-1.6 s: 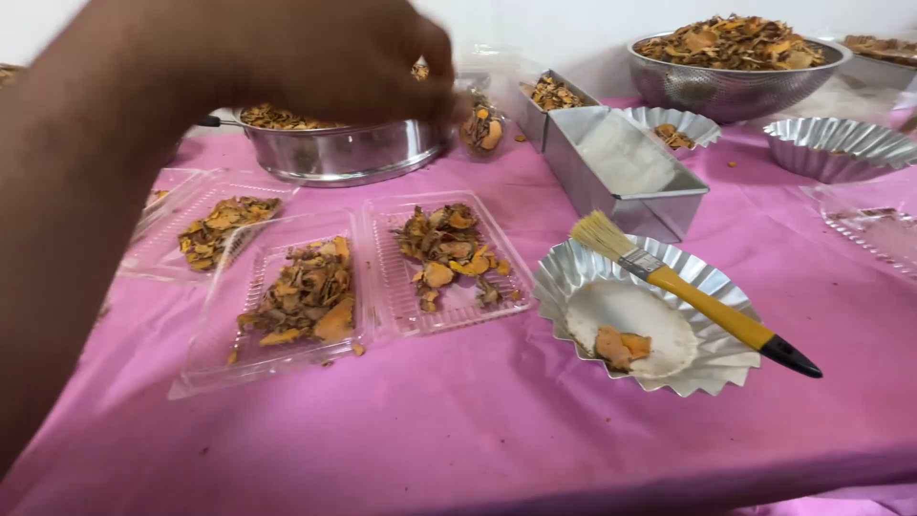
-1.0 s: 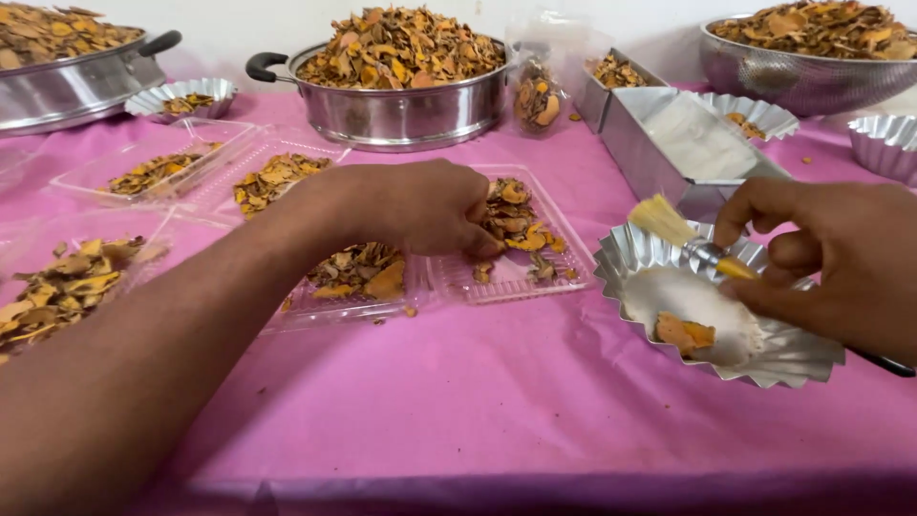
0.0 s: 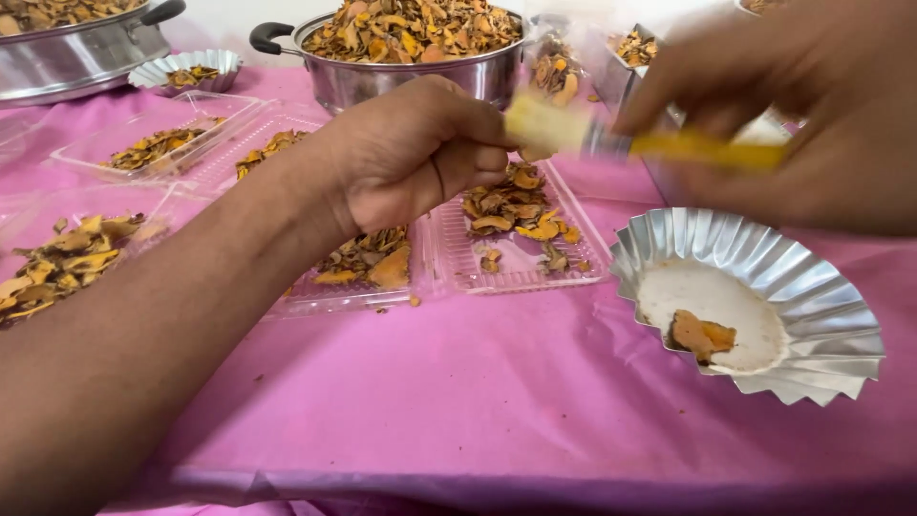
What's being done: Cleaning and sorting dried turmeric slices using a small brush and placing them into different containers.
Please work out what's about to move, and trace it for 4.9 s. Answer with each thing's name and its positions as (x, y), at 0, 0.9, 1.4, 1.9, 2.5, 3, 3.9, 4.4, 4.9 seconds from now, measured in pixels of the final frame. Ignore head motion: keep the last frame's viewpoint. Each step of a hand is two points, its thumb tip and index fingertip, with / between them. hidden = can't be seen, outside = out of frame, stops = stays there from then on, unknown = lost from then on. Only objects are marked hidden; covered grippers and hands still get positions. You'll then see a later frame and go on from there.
yellow-handled brush: (673, 148) (640, 142) (596, 141) (713, 94) (667, 99) (680, 87) (806, 57) (768, 70) (727, 119)
bright yellow turmeric slice: (535, 194) (577, 166) (598, 349) (598, 349) (617, 225) (595, 160) (544, 113) (550, 127) (549, 146)
left hand: (529, 139)/(537, 145) (564, 148)/(573, 155) (551, 147)/(523, 170) (543, 219)/(548, 232) (602, 218)/(598, 243) (567, 154)/(580, 163) (528, 119)/(523, 119) (530, 126)/(522, 149) (541, 129)/(516, 156)
right hand: (702, 159)/(663, 148) (576, 169)/(589, 159) (566, 156)/(554, 157) (704, 115)/(653, 158) (650, 139)/(630, 164) (604, 157)/(605, 159) (701, 28)/(652, 30) (701, 53)/(653, 69) (626, 100)/(595, 104)

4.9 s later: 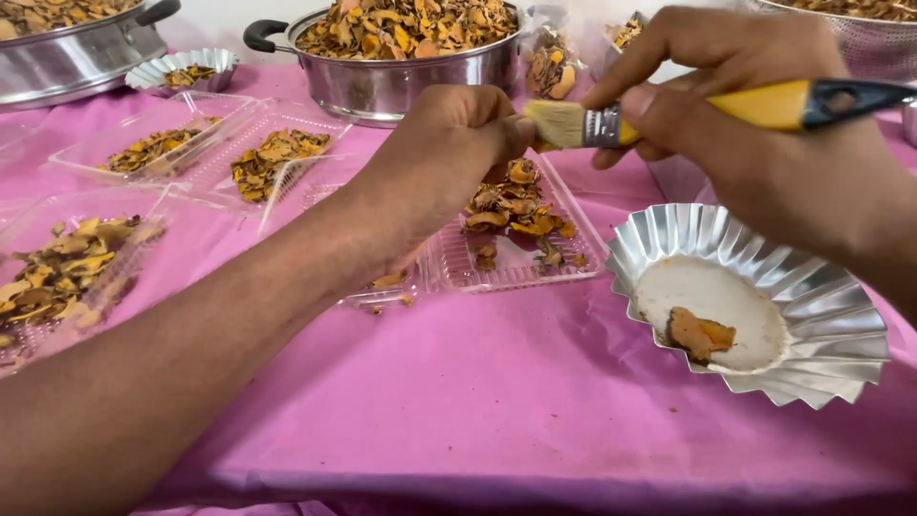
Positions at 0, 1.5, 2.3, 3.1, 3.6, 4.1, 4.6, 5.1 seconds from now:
yellow-handled brush: (716, 113) (762, 76) (742, 108) (773, 63) (726, 149) (736, 105) (684, 109) (678, 132)
bright yellow turmeric slice: (542, 142) (546, 106) (601, 154) (715, 331) stops
small yellow turmeric slice: hidden hidden hidden (525, 168) (524, 110) (554, 127) (583, 112) (563, 136)
left hand: (534, 124)/(508, 152) (524, 91)/(532, 104) (583, 126)/(596, 146) (548, 143)/(542, 154) (510, 131)/(523, 131) (545, 120)/(548, 127) (562, 124)/(556, 143) (544, 128)/(555, 150)
right hand: (619, 93)/(588, 98) (654, 96)/(628, 98) (609, 123)/(606, 156) (663, 63)/(658, 46) (591, 168)/(585, 159) (627, 65)/(602, 72) (569, 107)/(597, 95) (590, 109)/(570, 96)

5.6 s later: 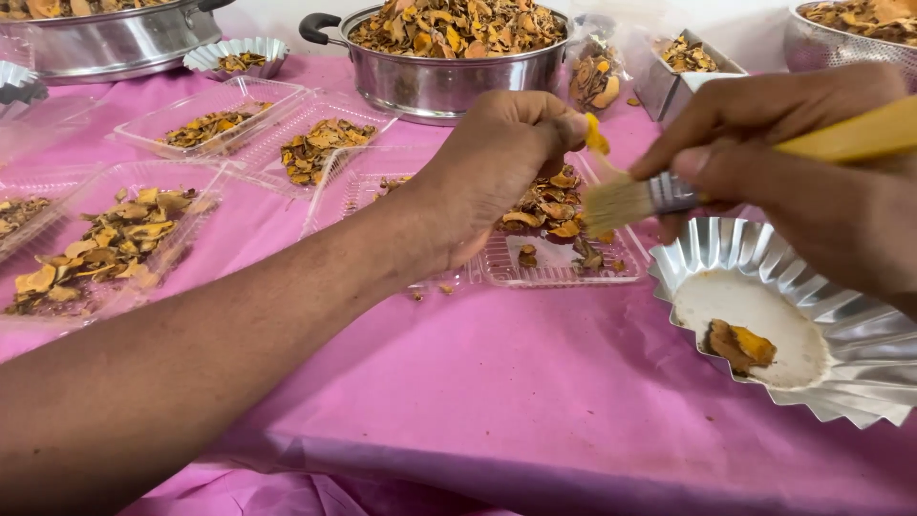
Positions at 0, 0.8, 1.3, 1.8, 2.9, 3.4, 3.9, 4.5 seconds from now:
yellow-handled brush: (781, 156) (895, 90) (794, 168) (742, 156) (808, 138) (821, 85) (734, 172) (766, 132)
small yellow turmeric slice: (595, 135) (719, 295) stops
orange-brown turmeric slice: hidden hidden hidden (623, 151) hidden (631, 150) (641, 153) (634, 178)
left hand: (588, 124)/(602, 149) (548, 193)/(554, 194) (532, 256)/(550, 230) (631, 141)/(591, 181) (613, 151)/(576, 187) (623, 170)/(614, 190) (633, 162)/(613, 182) (634, 157)/(643, 171)
right hand: (671, 164)/(637, 174) (777, 105)/(776, 147) (682, 187)/(685, 209) (659, 139)/(663, 155) (701, 151)/(690, 115) (781, 74)/(753, 56) (641, 165)/(627, 122) (637, 149)/(651, 163)

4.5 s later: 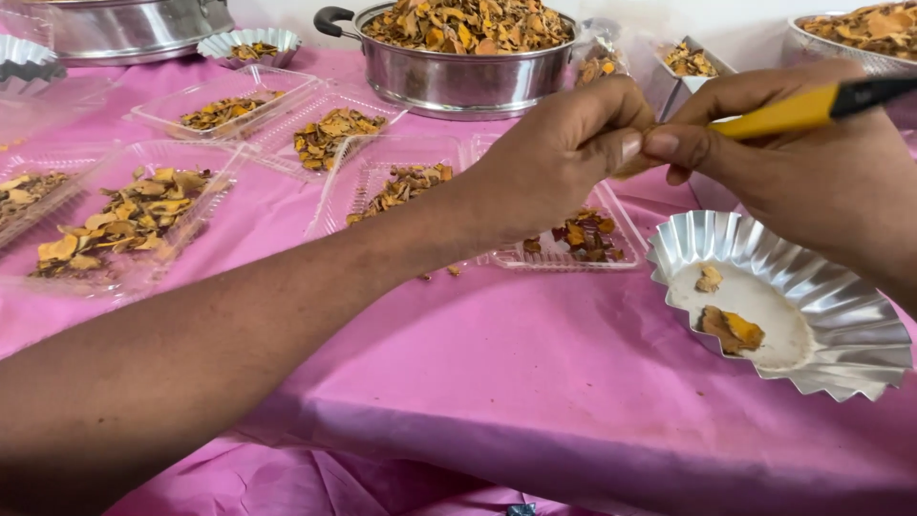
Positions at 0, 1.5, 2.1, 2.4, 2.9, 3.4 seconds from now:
yellow-handled brush: (759, 122) (806, 136) (786, 154) (772, 156) (791, 119) (854, 86)
large tan turmeric slice: (459, 230) (459, 230) (459, 230) (444, 204) (554, 120) (627, 98)
left hand: (638, 142)/(646, 155) (392, 164)/(369, 169) (421, 233)/(408, 237) (427, 218)/(411, 229) (569, 157)/(559, 159) (648, 93)/(617, 122)
right hand: (641, 136)/(653, 150) (713, 137)/(694, 139) (691, 149)/(674, 152) (676, 149)/(664, 156) (691, 88)/(695, 59) (737, 77)/(719, 89)

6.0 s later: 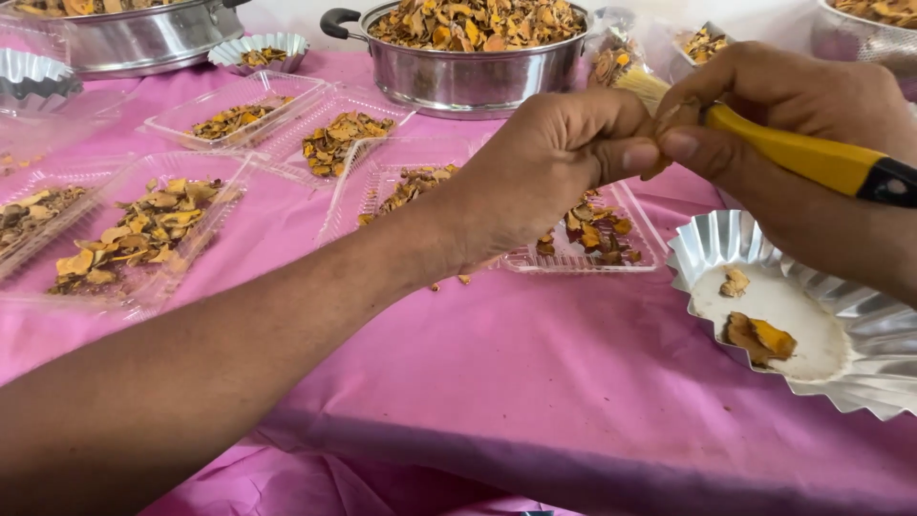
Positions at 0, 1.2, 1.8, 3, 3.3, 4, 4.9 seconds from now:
yellow-handled brush: (774, 145) (761, 154) (738, 152) (765, 130) (782, 96) outside outside
large tan turmeric slice: (655, 155) (747, 320) stops
oval orange turmeric slice: hidden (627, 156) (621, 179) (632, 129) (644, 118) (605, 106) (781, 289)
left hand: (654, 142)/(644, 165) (639, 184)/(594, 190) (625, 184)/(604, 203) (630, 137)/(576, 139) (628, 121)/(633, 140) (622, 116)/(580, 130) (620, 261)/(628, 259)
right hand: (691, 105)/(678, 103) (659, 150)/(648, 162) (637, 163)/(644, 176) (649, 123)/(642, 107) (648, 99)/(654, 107) (799, 15)/(751, 40) (782, 108)/(807, 167)

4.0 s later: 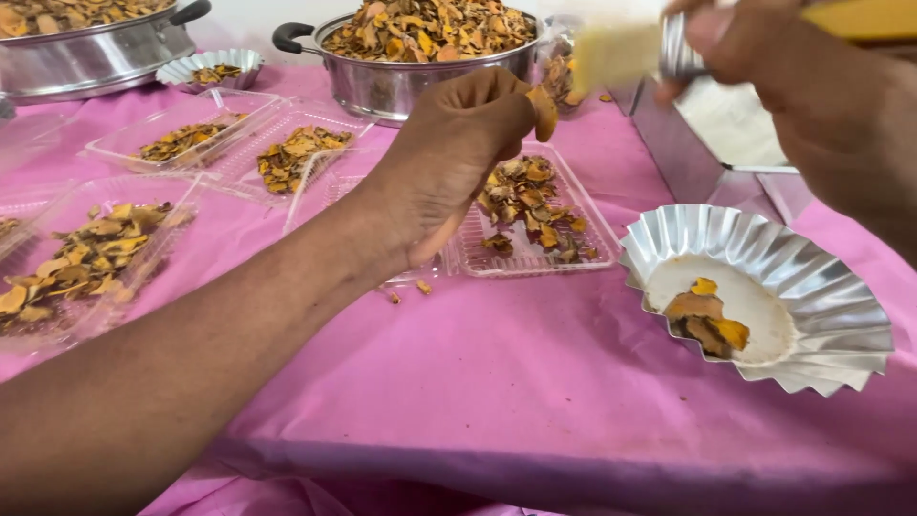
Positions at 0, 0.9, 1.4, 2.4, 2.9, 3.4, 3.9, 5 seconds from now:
yellow-handled brush: (802, 29) (822, 83) (763, 116) (750, 67) (724, 96) (709, 88) (695, 81) (787, 50)
oval orange turmeric slice: (542, 112) (720, 276) stops
reddish-orange turmeric slice: hidden hidden hidden (538, 106) (530, 84) (534, 90) (565, 81) (548, 95)
left hand: (554, 121)/(514, 136) (570, 260)/(579, 258) (481, 177)/(503, 181) (517, 104)/(517, 94) (517, 80)/(527, 81) (528, 85)/(532, 98) (554, 102)/(533, 131) (545, 106)/(507, 138)
right hand: (699, 21)/(664, 46) (703, 107)/(732, 161) (655, 137)/(650, 156) (638, 48)/(611, 70) (603, 120)/(603, 130) unknown

